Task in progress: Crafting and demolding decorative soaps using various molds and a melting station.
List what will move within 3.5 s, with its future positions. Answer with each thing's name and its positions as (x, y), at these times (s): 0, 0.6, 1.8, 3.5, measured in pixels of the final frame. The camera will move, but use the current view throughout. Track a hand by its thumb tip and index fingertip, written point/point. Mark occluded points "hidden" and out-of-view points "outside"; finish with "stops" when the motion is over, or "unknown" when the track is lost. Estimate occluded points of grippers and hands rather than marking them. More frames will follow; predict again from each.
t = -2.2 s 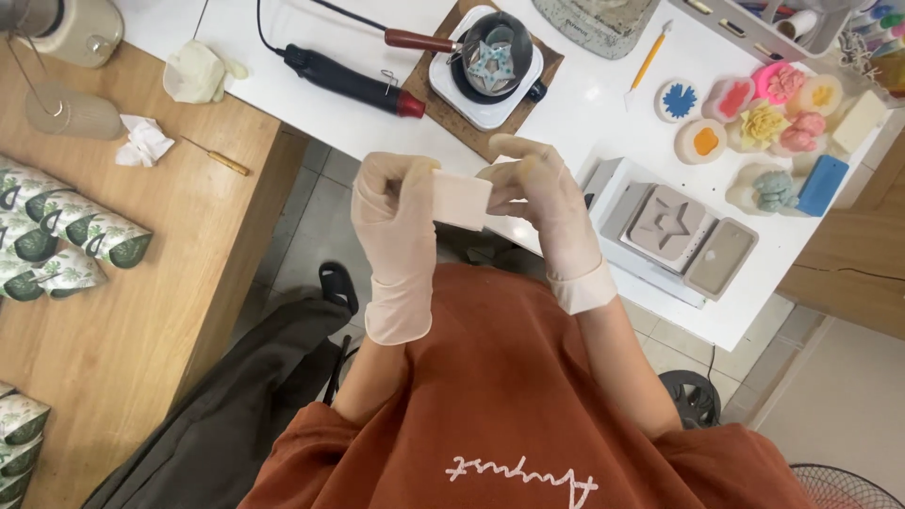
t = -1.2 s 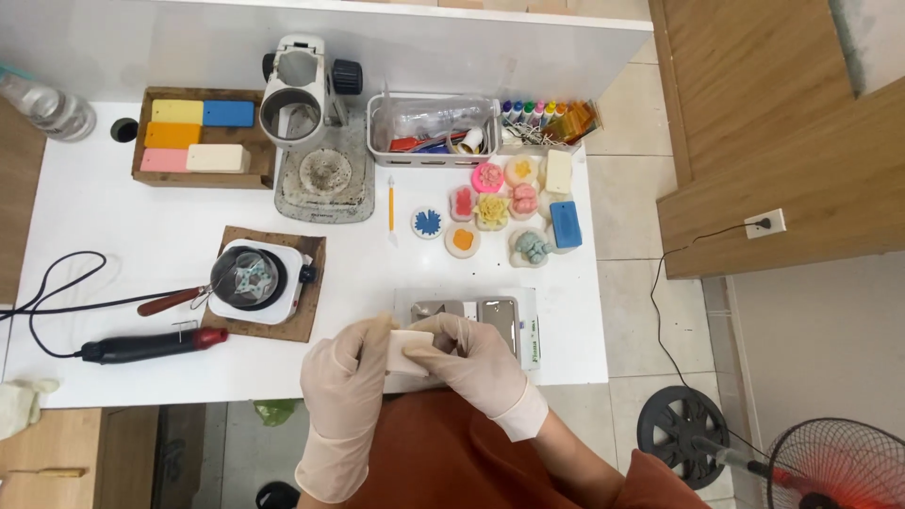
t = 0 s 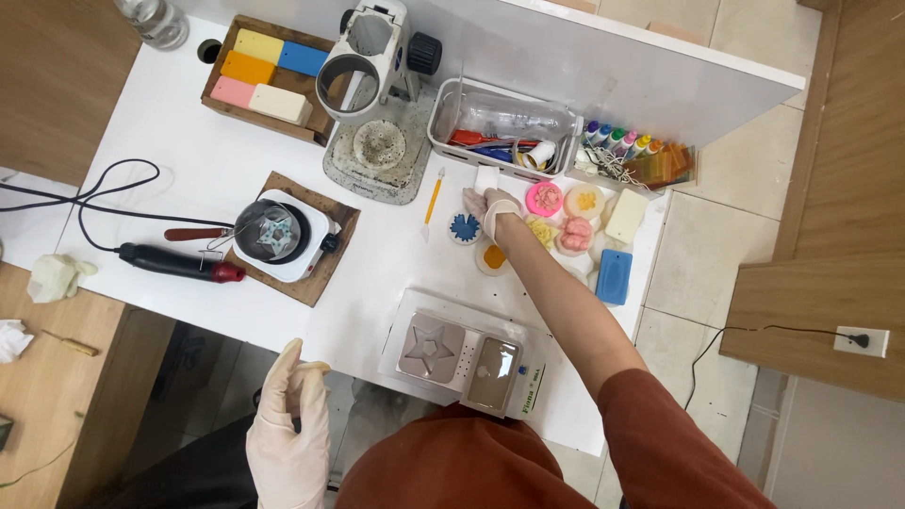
left hand: (321, 381)/(297, 347) (327, 380)/(305, 345) (340, 365)/(327, 334) (438, 383)/(437, 376)
right hand: (485, 193)/(481, 187) (495, 184)/(483, 176) (500, 181)/(488, 178) unknown

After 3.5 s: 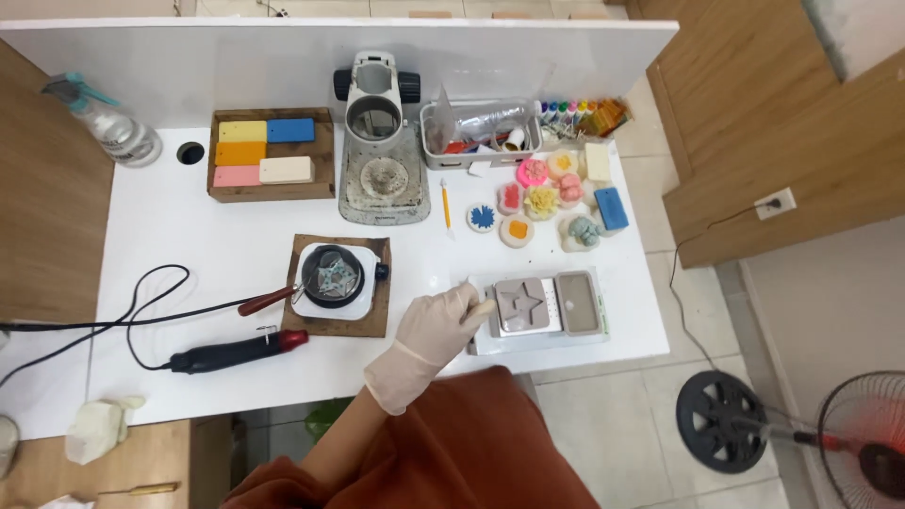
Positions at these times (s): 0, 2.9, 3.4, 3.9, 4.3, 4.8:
oval mold with red soap: (511, 197) hidden hidden hidden (463, 260) (448, 268)

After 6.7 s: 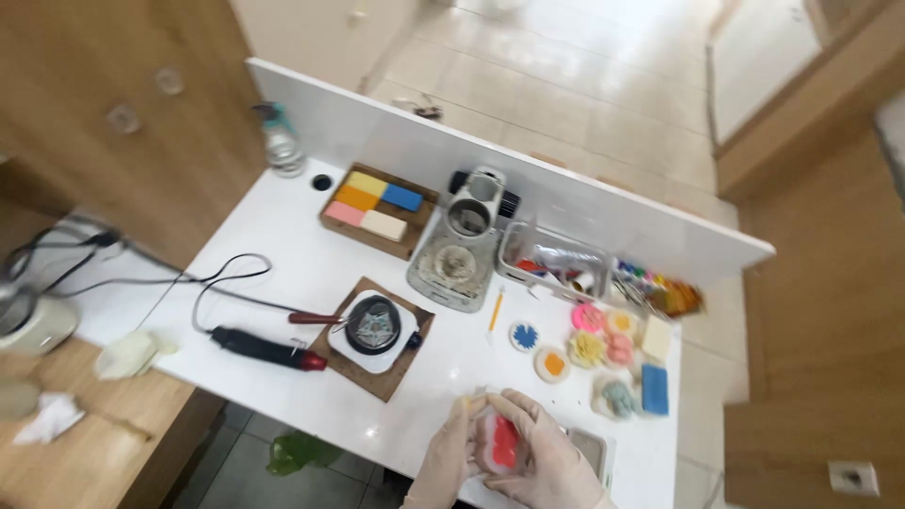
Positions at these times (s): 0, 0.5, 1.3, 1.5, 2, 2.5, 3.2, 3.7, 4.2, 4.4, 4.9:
oval mold with red soap: (502, 443) (526, 443) (564, 307) (555, 302) (566, 300) stops
round silicone flower mold: (552, 363) (552, 363) (552, 363) (552, 363) (552, 363) (552, 363) (552, 363) (566, 340) (587, 323) (614, 322) (636, 445)
orange flower soap: (553, 363) (553, 363) (553, 363) (553, 363) (553, 363) (553, 363) (553, 363) (568, 340) (589, 325) (618, 325) (644, 469)
left hand: (454, 402)/(487, 401) (476, 421)/(497, 407) (420, 427)/(430, 418) (427, 419)/(435, 408) (417, 423)/(435, 417) (418, 425)/(434, 419) (418, 427)/(433, 417) (456, 443)/(442, 429) (494, 486)/outside outside outside
right hand: (493, 489)/(495, 397) (527, 478)/(508, 405) (555, 318)/(564, 294) (552, 313)/(557, 284) (559, 371)/(559, 345) (557, 370)/(560, 347) (558, 366)/(554, 318) (556, 358)/(551, 321) (575, 325)/(570, 292) (597, 313)/(595, 276) (592, 351)/(586, 296)

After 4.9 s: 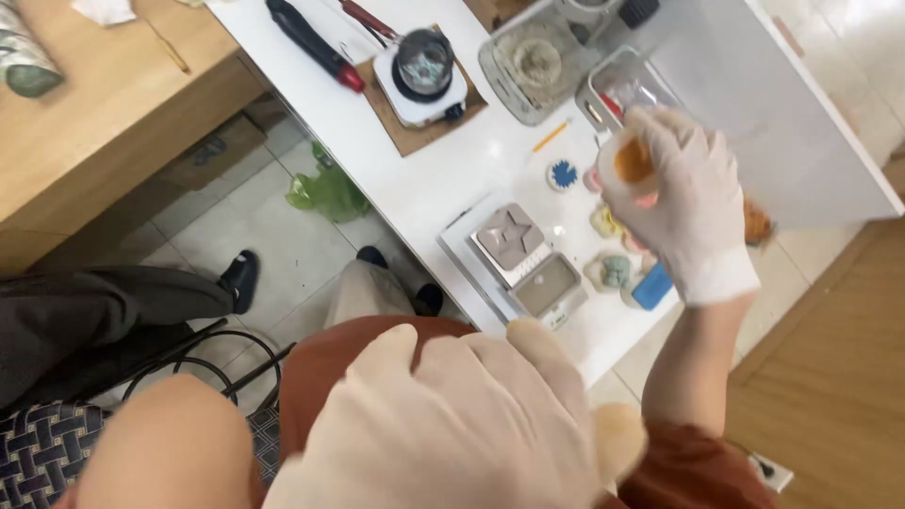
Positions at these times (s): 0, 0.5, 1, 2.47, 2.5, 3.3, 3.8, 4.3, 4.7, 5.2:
round silicone flower mold: (631, 161) (366, 187) (131, 17) outside outside outside outside outside outside outside
orange flower soap: (633, 160) (372, 186) (134, 22) outside outside (337, 3) outside outside outside outside
left hand: (521, 393)/(490, 326) (332, 154)/(371, 147) (102, 4)/(156, 11) outside outside outside outside outside outside (307, 1)/(342, 10)
right hand: (600, 186)/(630, 116) (362, 228)/(339, 129) outside outside outside/(310, 2) (387, 0)/(379, 2) outside outside outside outside

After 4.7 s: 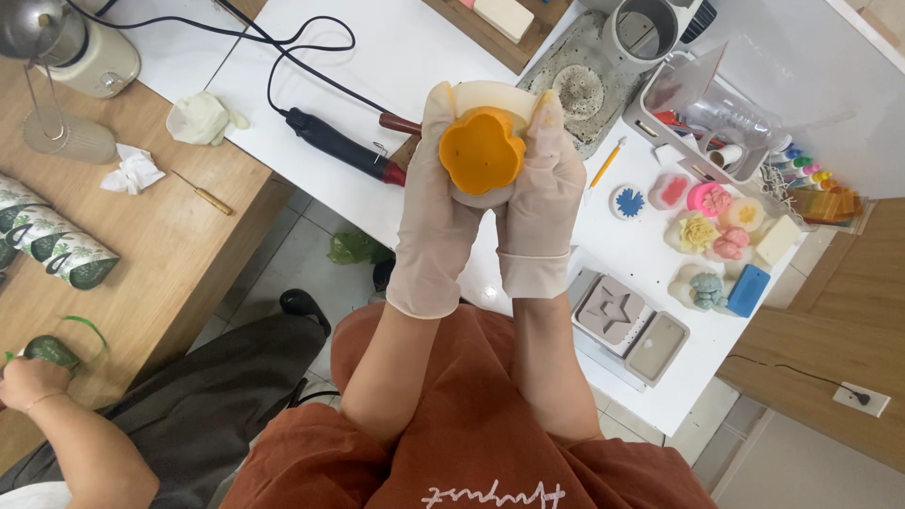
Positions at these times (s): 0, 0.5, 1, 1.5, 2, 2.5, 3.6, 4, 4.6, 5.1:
round silicone flower mold: (488, 141) (458, 135) (479, 124) (513, 124) (522, 122) (543, 115) (549, 136) (584, 210) (533, 222) (533, 222)
orange flower soap: (481, 150) (429, 151) (446, 133) (504, 140) (517, 126) (482, 151) (428, 157) (421, 150) (390, 164) (437, 209)
left hand: (431, 108)/(478, 105) (422, 133)/(451, 122) (429, 122)/(466, 108) (469, 104)/(492, 93) (478, 94)/(505, 99) (511, 147)/(494, 76) (354, 99)/(429, 53) (341, 105)/(434, 60) (297, 136)/(380, 88) (331, 199)/(396, 181)
right hand: (559, 113)/(503, 112) (500, 124)/(476, 133) (501, 119)/(490, 102) (538, 119)/(529, 87) (544, 111)/(535, 101) (543, 117)/(584, 94) (616, 105)/(603, 104) (587, 190)/(599, 180) (539, 184)/(547, 165) (372, 295)/(309, 211)

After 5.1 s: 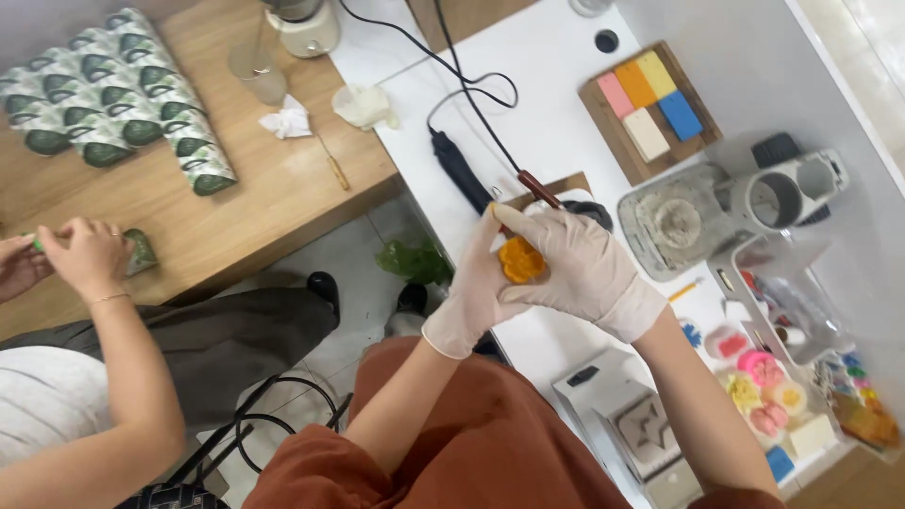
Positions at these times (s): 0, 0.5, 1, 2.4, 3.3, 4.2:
round silicone flower mold: (630, 309) (630, 309) (630, 309) (630, 309) (656, 311) (681, 304)
orange flower soap: (520, 260) (486, 264) (425, 258) (288, 216) stops
left hand: (490, 208)/(545, 220) (458, 220)/(512, 239) (383, 231)/(429, 240) (216, 206)/(235, 218) (609, 317)/(649, 303) (665, 297)/(634, 248)
right hand: (502, 298)/(499, 208) (464, 292)/(451, 214) (421, 278)/(393, 212) (488, 304)/(513, 251) outside/(819, 494) (665, 315)/(691, 309)

